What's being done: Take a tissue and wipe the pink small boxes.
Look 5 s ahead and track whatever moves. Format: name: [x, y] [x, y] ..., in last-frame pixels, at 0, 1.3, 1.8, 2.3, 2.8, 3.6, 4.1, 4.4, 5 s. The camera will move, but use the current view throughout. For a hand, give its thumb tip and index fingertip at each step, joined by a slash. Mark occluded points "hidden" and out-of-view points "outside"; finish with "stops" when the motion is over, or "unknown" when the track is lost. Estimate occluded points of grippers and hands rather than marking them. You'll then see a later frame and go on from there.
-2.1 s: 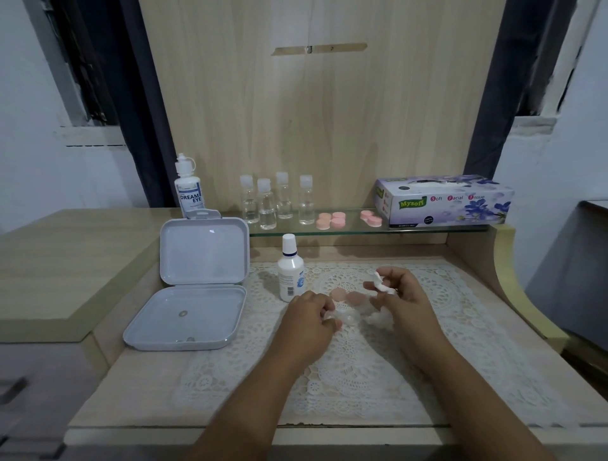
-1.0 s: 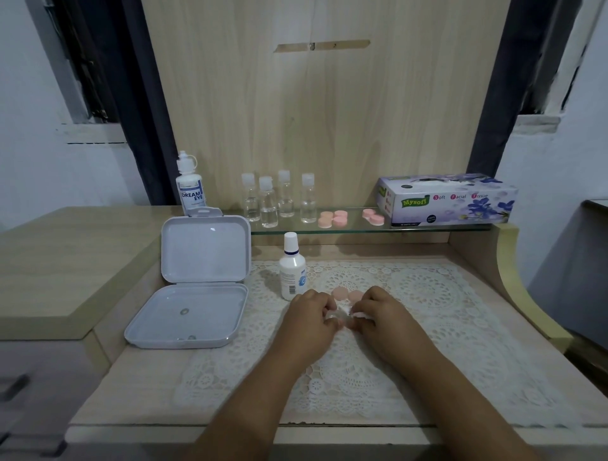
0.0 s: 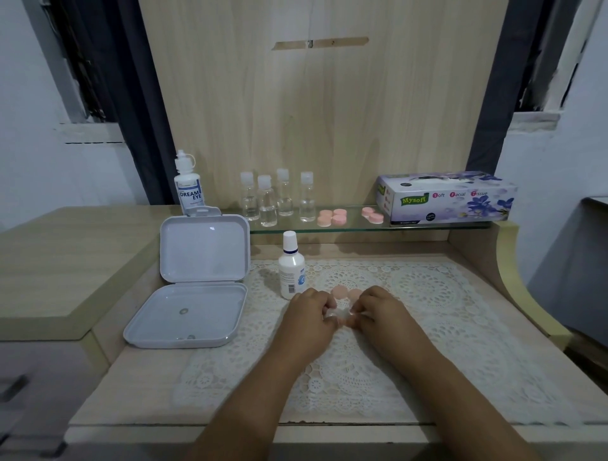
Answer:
crumpled white tissue: [345, 307] [372, 300] [345, 306] [344, 306] [344, 306] [342, 305] [344, 308] [367, 290] [349, 297]
left hand: [338, 311]/[337, 301] [342, 311]/[338, 300] [342, 309]/[338, 300] [338, 312]/[336, 301] [339, 311]/[337, 301] [334, 314]/[337, 304] [339, 312]/[337, 301] [345, 314]/[338, 301] [352, 316]/[337, 267]
right hand: [349, 311]/[349, 313] [361, 296]/[357, 290] [353, 305]/[341, 308] [354, 305]/[359, 304] [357, 310]/[366, 314] [350, 307]/[346, 297] [348, 310]/[349, 304] [371, 294]/[360, 292] [355, 307]/[360, 275]

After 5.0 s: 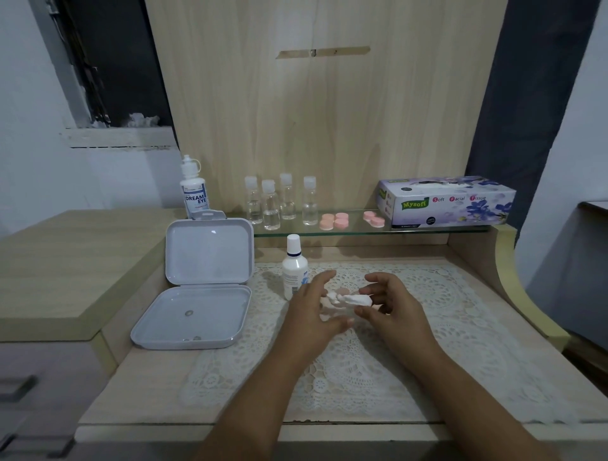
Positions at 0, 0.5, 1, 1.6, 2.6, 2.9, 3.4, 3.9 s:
crumpled white tissue: [351, 299] [339, 300] hidden hidden [333, 313] [317, 301] [334, 309] [339, 301]
left hand: [355, 317]/[340, 269] [324, 301]/[341, 290] [345, 309]/[345, 314] [339, 309]/[348, 304] [348, 315]/[345, 311] [329, 294]/[331, 296] [342, 305]/[344, 309] [334, 303]/[345, 295]
right hand: [357, 309]/[362, 278] [351, 318]/[353, 283] [352, 318]/[356, 284] [352, 318]/[357, 285] [350, 318]/[356, 295] [353, 320]/[352, 293] [351, 316]/[347, 301] [356, 305]/[347, 290]

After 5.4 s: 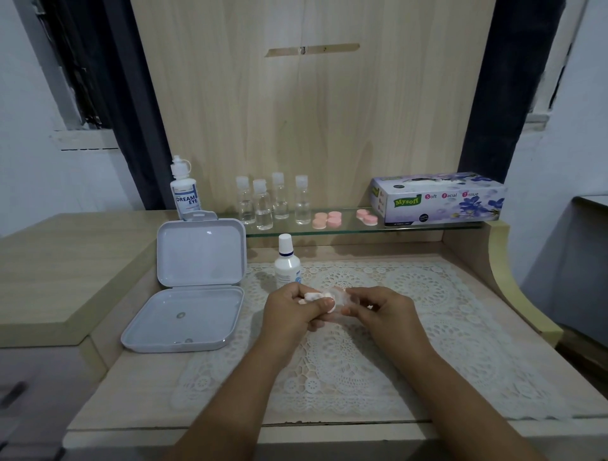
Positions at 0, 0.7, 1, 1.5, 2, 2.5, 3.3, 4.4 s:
crumpled white tissue: [318, 298] [326, 311] [327, 309] [315, 300] [334, 313] [313, 296] [299, 303] [78, 429]
clear contact lens case base: [338, 303] [341, 312] [341, 314] [337, 314] [344, 315] stops
left hand: [332, 302]/[321, 299] [329, 313]/[330, 303] [329, 307]/[328, 306] [316, 303]/[320, 302] [342, 314]/[340, 304] [318, 297]/[324, 287] [300, 303]/[310, 297] [73, 417]/[90, 409]
right hand: [344, 307]/[337, 290] [340, 320]/[337, 301] [338, 320]/[339, 297] [339, 317]/[341, 299] [352, 312]/[344, 311] [349, 310]/[344, 296] [378, 283]/[371, 284] [101, 421]/[98, 419]

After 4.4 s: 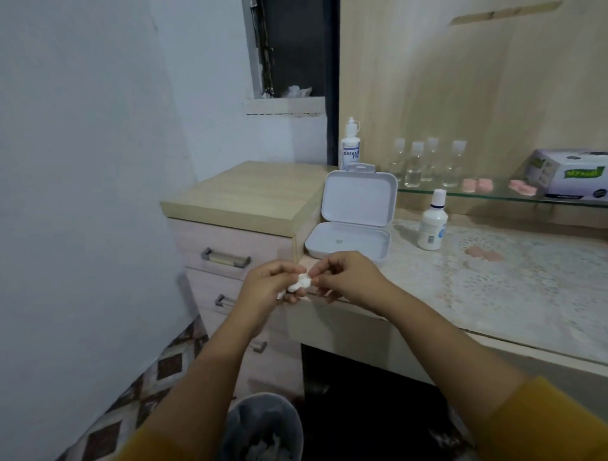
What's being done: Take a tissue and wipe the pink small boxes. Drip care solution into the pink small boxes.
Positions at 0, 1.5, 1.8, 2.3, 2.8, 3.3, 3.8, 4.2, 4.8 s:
small white bottle cap: [439, 197] [439, 197] [439, 197] [439, 197] [442, 198] [462, 207] [468, 211] [471, 211] [496, 245]
left hand: [294, 277]/[304, 275] [362, 270]/[366, 274] [419, 264]/[425, 267] [432, 245]/[422, 232] [450, 228]/[435, 214] [453, 238]/[448, 218] [449, 239]/[445, 214] [452, 242]/[448, 214] [449, 237]/[441, 212]
right hand: [314, 282]/[312, 280] [369, 259]/[361, 252] [462, 266]/[454, 261] [513, 269]/[498, 255] [469, 211]/[476, 213] [473, 205]/[464, 208] [467, 197]/[479, 213] [468, 208]/[467, 205] [504, 242]/[491, 236]

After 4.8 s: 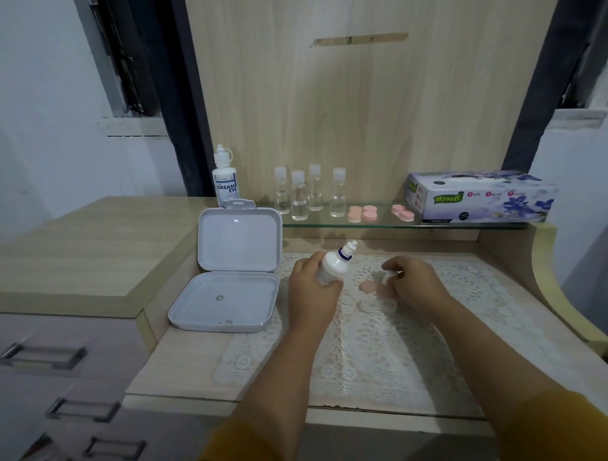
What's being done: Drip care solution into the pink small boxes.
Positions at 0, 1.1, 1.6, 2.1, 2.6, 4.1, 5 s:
left hand: [340, 279]/[329, 251] [336, 287]/[337, 258] [320, 289]/[336, 260] [320, 291]/[340, 260] [323, 290]/[338, 259] [322, 290]/[339, 259] [332, 291]/[338, 259]
right hand: [395, 273]/[383, 266] [386, 295]/[390, 281] [385, 297]/[387, 287] stops

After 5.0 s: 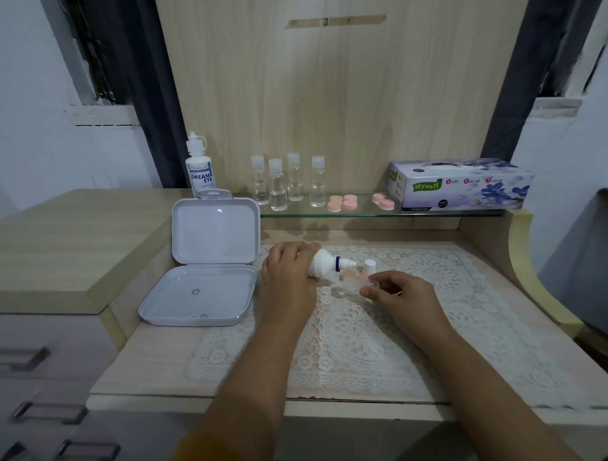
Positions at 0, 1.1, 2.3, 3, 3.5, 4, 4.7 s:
white solution bottle with blue neck ring: [322, 263] [338, 265] [338, 264] [337, 266] [327, 265] [321, 268] [320, 268]
left hand: [311, 282]/[317, 249] [316, 275]/[336, 248] [316, 277]/[336, 249] [313, 278]/[334, 249] [311, 279]/[323, 251] [307, 289]/[318, 255] [308, 281]/[316, 252]

